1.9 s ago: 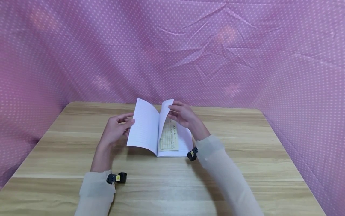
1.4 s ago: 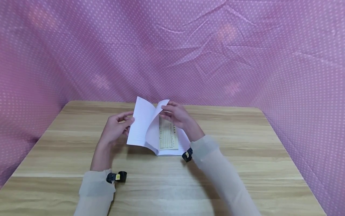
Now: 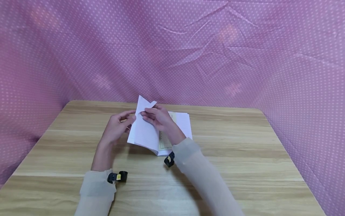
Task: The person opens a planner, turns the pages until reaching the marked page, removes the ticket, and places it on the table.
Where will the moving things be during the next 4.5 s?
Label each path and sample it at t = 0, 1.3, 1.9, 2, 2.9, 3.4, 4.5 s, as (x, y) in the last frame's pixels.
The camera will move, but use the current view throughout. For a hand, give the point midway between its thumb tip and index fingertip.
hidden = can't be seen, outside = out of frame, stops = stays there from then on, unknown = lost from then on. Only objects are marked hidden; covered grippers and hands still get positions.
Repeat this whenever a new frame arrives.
right hand: (145, 108) (145, 105) (154, 108) (156, 108) (175, 106) (184, 108) (177, 117)

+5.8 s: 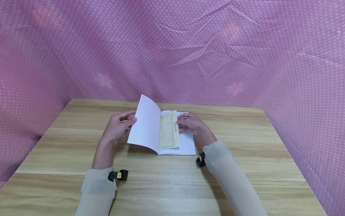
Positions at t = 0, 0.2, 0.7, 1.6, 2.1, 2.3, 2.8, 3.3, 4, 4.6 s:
white lined notebook: (160, 130) (160, 130) (161, 130) (165, 130) (168, 130) (170, 131) (172, 131) (175, 132) stops
pale yellow paper ticket: (169, 130) (169, 130) (172, 128) (188, 124) (192, 124) (193, 123) (197, 124) (201, 125) (207, 125) (210, 127)
left hand: (134, 115) (134, 115) (136, 115) (142, 116) (149, 116) (151, 117) (155, 119) (161, 121) (171, 123) (179, 124)
right hand: (174, 120) (174, 120) (176, 118) (193, 114) (198, 114) (200, 114) (204, 114) (207, 115) (213, 116) (215, 118)

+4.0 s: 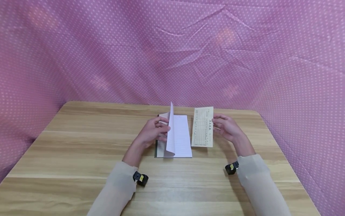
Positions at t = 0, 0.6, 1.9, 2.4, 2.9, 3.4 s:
pale yellow paper ticket: (203, 127) (206, 129) (215, 131) (218, 132) stops
left hand: (168, 125) (175, 126) (184, 132) (185, 133) stops
right hand: (209, 118) (212, 120) (220, 124) (222, 125) stops

